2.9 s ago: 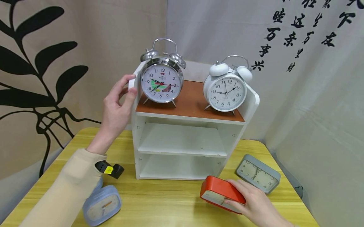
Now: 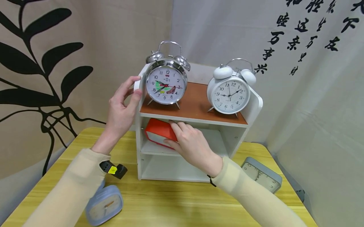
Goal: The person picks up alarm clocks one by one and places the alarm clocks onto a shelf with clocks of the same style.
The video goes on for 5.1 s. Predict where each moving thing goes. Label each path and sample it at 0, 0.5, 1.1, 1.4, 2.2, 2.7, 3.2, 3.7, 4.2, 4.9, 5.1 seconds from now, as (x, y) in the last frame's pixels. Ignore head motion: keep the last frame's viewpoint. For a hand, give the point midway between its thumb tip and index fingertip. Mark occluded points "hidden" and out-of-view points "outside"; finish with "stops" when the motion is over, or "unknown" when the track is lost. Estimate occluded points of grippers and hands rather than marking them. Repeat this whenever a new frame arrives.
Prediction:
right hand: (164, 132) (161, 131) (162, 127) (162, 127) (161, 125) (160, 125) (160, 125) (160, 125) (158, 132) (171, 145) (177, 148)

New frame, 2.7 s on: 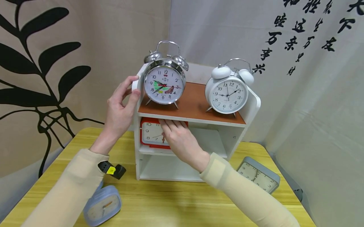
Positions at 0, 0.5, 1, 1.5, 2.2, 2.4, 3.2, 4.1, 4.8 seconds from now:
right hand: (159, 125) (159, 125) (158, 125) (157, 132) (170, 145) (176, 148) (206, 154) (235, 156) (249, 157)

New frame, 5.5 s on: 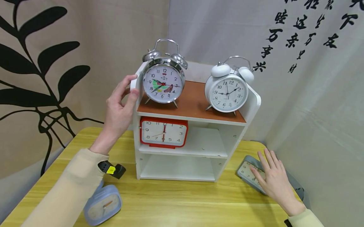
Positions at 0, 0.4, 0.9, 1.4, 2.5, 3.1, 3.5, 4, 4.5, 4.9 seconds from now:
gray rectangular alarm clock: (258, 175) (258, 175) (258, 175) (258, 175) (255, 177) (249, 181) (244, 183) (242, 187) (239, 190) (236, 194)
right hand: (251, 160) (251, 163) (250, 168) (252, 168) (252, 172) (245, 177) (241, 180) (239, 185) (237, 189) (232, 192)

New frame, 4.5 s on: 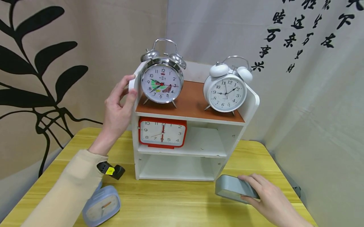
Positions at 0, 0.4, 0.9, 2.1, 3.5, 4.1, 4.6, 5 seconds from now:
gray rectangular alarm clock: (238, 190) (235, 193) (230, 194) (211, 167) (204, 147) (202, 145) (204, 143) (204, 142)
right hand: (236, 189) (231, 191) (229, 193) (210, 166) (202, 147) (199, 143) stops

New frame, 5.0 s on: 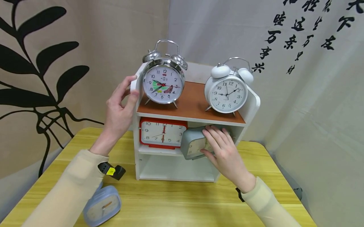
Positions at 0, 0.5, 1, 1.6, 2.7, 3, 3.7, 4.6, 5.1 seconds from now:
gray rectangular alarm clock: (205, 143) (206, 142) (207, 142) (208, 141) (211, 139) stops
right hand: (199, 141) (200, 140) (201, 140) (202, 140) (203, 136) (204, 136) (204, 135) (203, 135) (204, 138)

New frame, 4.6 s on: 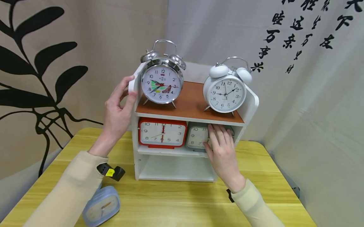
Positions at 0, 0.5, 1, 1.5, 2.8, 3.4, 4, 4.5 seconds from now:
left hand: (133, 84) (129, 84) (118, 100) (113, 118) (101, 161) (108, 180) (110, 186) (110, 189)
right hand: (202, 134) (203, 138) (222, 137) (248, 116) (241, 108) stops

